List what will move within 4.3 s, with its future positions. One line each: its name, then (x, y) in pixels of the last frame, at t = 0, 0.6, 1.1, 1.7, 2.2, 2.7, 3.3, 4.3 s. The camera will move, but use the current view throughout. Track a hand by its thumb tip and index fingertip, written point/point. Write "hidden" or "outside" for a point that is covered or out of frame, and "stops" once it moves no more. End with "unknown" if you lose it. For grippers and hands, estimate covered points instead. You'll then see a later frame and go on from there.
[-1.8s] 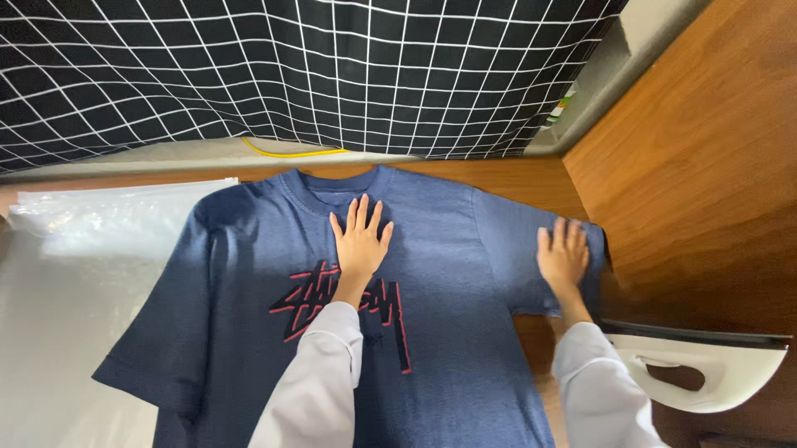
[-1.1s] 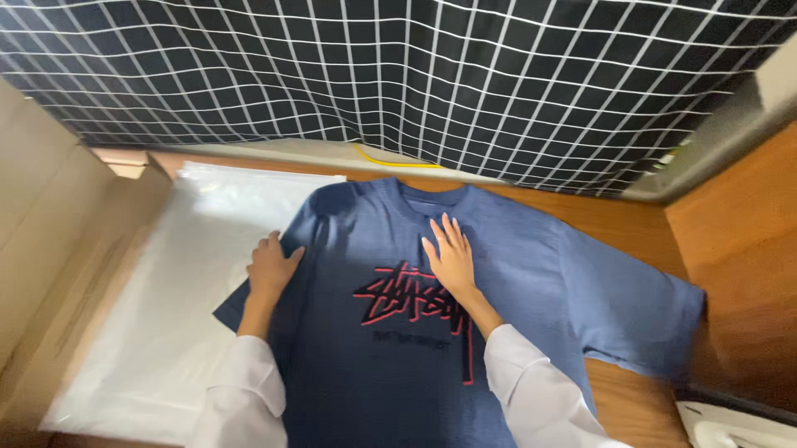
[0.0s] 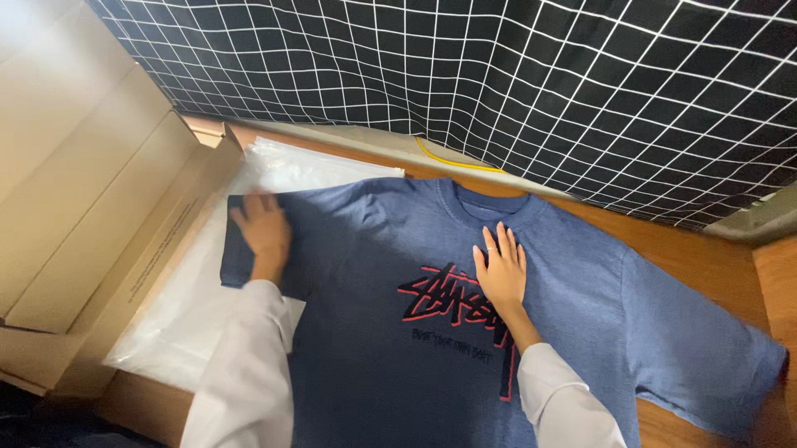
left hand: (280, 211)/(268, 192) (273, 225)/(263, 214) (292, 218)/(285, 207) (245, 201)/(226, 205) (224, 185)/(216, 187) (344, 203)/(339, 188) (376, 211)/(368, 190) (399, 230)/(393, 213)
right hand: (476, 250)/(486, 230) (478, 249)/(487, 228) (477, 250)/(487, 230) (438, 207)/(455, 198) (444, 190)/(456, 189) (370, 209)/(368, 192) (393, 242)/(399, 215) (582, 283)/(605, 273)

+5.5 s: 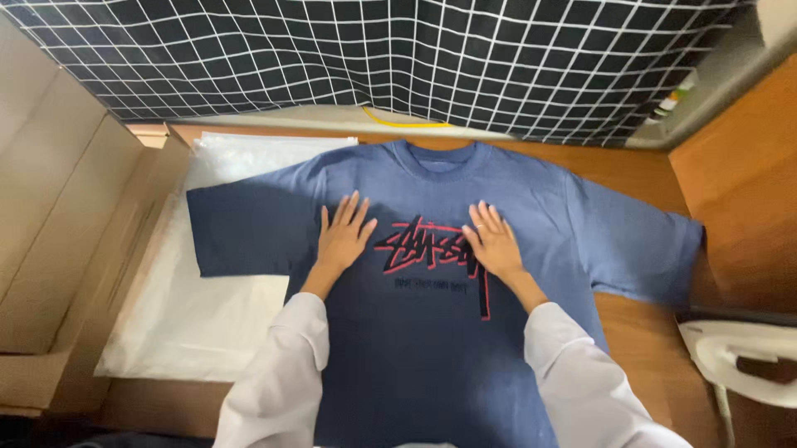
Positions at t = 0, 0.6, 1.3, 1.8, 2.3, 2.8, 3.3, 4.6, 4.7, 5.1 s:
white corded clothes iron: (747, 358) (747, 358) (747, 358) (747, 358) (747, 358) (786, 352) (715, 389) (553, 437) outside outside
left hand: (375, 223)/(368, 202) (404, 282)/(400, 255) (389, 371)/(376, 340) (396, 402)/(385, 367) (389, 390)/(376, 365) (428, 376)/(433, 351) (430, 376)/(437, 351) (395, 388)/(383, 355) (396, 389)/(385, 356) (396, 366)/(386, 342)
right hand: (465, 231)/(471, 208) (451, 287)/(459, 260) (499, 377)/(514, 348) (482, 416)/(488, 380) (664, 427)/(703, 415) (765, 367)/outside (722, 363)/(719, 356) (549, 406)/(550, 397) (583, 415)/(583, 407) (561, 426)/(574, 401)

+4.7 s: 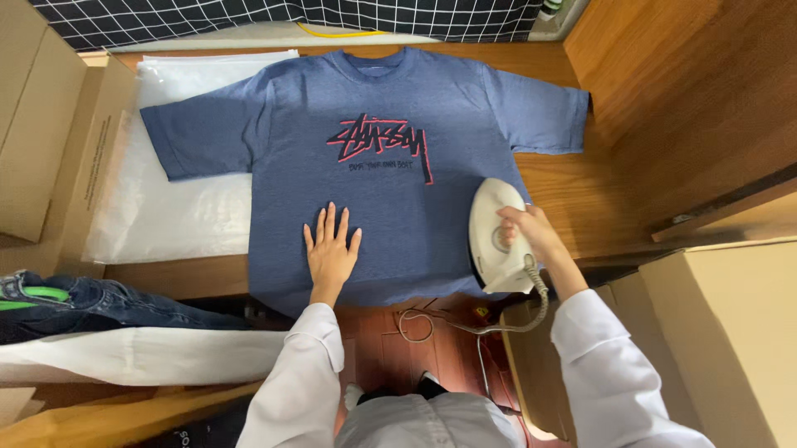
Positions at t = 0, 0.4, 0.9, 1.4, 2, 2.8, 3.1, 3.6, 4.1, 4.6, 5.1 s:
white corded clothes iron: (501, 236) (507, 242) (413, 209) (496, 179) (376, 148) (457, 118) (416, 98) (463, 82) (433, 74) (434, 57) (452, 68)
left hand: (359, 231)/(347, 212) (357, 217)/(346, 201) (362, 199)/(352, 184) (360, 200)/(351, 184) (349, 132)/(346, 122) (354, 125)/(345, 112) (388, 101)/(388, 86) (394, 96)/(389, 81) (407, 84)/(406, 67) (405, 80)/(406, 64) (406, 86)/(403, 72)
right hand: (498, 212)/(500, 212) (481, 215)/(492, 207) (396, 191)/(399, 186) (488, 149)/(495, 152) (367, 137)/(372, 135) (464, 101)/(469, 109) (409, 97)/(416, 102) (461, 70)/(473, 79) (423, 69)/(431, 77) (425, 49)/(434, 58) (453, 51)/(462, 66)

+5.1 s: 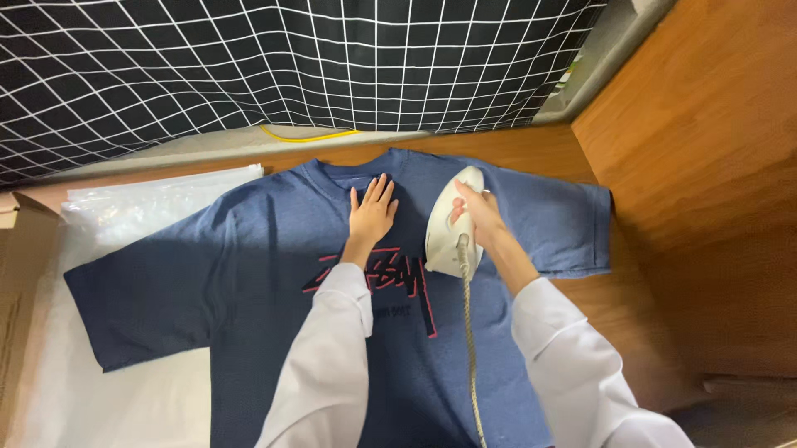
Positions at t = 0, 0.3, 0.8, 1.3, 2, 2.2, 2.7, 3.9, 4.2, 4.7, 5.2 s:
white corded clothes iron: (456, 224) (392, 259) (465, 263) (397, 305) (494, 312) (470, 335) (472, 376) (557, 443) outside outside outside
left hand: (396, 201)/(392, 183) (349, 227)/(344, 209) (346, 235)/(341, 216) (347, 265)/(342, 247) (352, 277)/(345, 256) (356, 301)/(346, 280) (368, 346)/(354, 323) (356, 406)/(342, 377) (358, 405)/(343, 377) (368, 444)/(355, 415) (410, 426)/(403, 413)
right hand: (453, 181)/(465, 192) (375, 235)/(387, 231) (461, 230)/(469, 232) (381, 279)/(390, 274) (490, 278)/(499, 280) (447, 305)/(454, 304) (459, 351)/(463, 344) (549, 416)/(550, 401) outside/(520, 434) outside outside

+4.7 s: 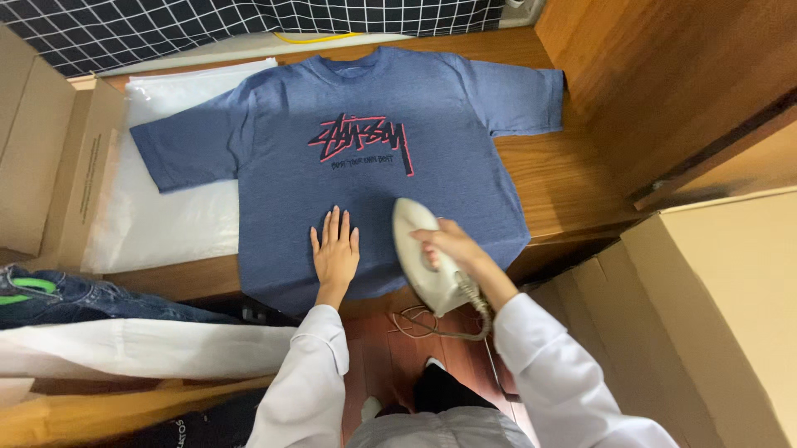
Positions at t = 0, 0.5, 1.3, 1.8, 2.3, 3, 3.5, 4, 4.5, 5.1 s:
white corded clothes iron: (427, 256) (485, 245) (377, 241) (270, 276) (354, 210) (274, 205) (287, 181) (362, 149) (283, 154) (328, 123)
left hand: (356, 230)/(347, 213) (388, 212)/(383, 207) (382, 219)/(381, 230) (258, 257)/(259, 269) (361, 187)/(361, 213) (271, 181)/(272, 198) (297, 151)/(295, 177) (372, 123)/(369, 142) (277, 127)/(280, 151) (334, 94)/(334, 122)
right hand: (412, 235)/(415, 235) (472, 201)/(472, 213) (428, 217)/(426, 196) (427, 218)/(426, 197) (415, 192)/(406, 176) (400, 180)/(396, 162) (395, 171)/(392, 154) (394, 140)/(391, 119) (386, 135)/(386, 119) (361, 117)/(353, 101)

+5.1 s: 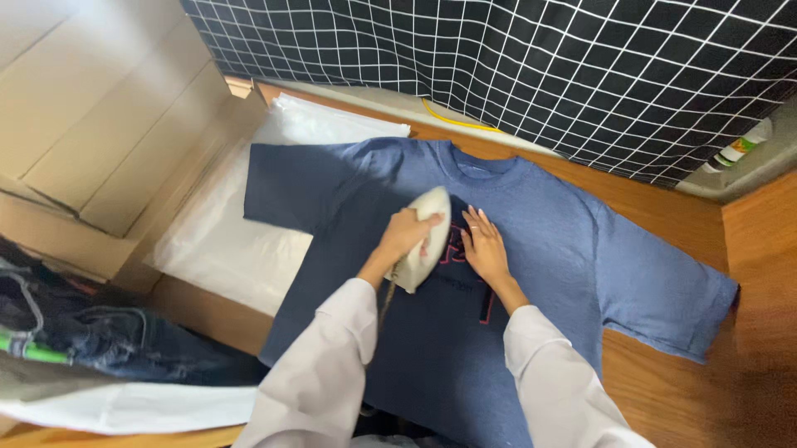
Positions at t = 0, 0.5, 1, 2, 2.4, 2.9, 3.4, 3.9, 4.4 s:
white corded clothes iron: (421, 240) (394, 205) (342, 196) (391, 176) (360, 178) (394, 202) (386, 209) (315, 190) (302, 181)
left hand: (441, 216)/(428, 241) (410, 181)/(400, 205) (355, 171)/(349, 186) (405, 152)/(397, 170) (366, 155)/(361, 170) (416, 171)/(400, 200) (399, 185)/(388, 207) (323, 161)/(314, 176) (313, 164)/(309, 174)
right hand: (462, 233)/(463, 212) (454, 210)/(462, 192) (455, 208)/(463, 190) (441, 187)/(445, 170) (440, 186)/(445, 169) (454, 205)/(451, 198) (448, 223)/(450, 206) (437, 214)/(440, 201) (354, 193)/(353, 176)

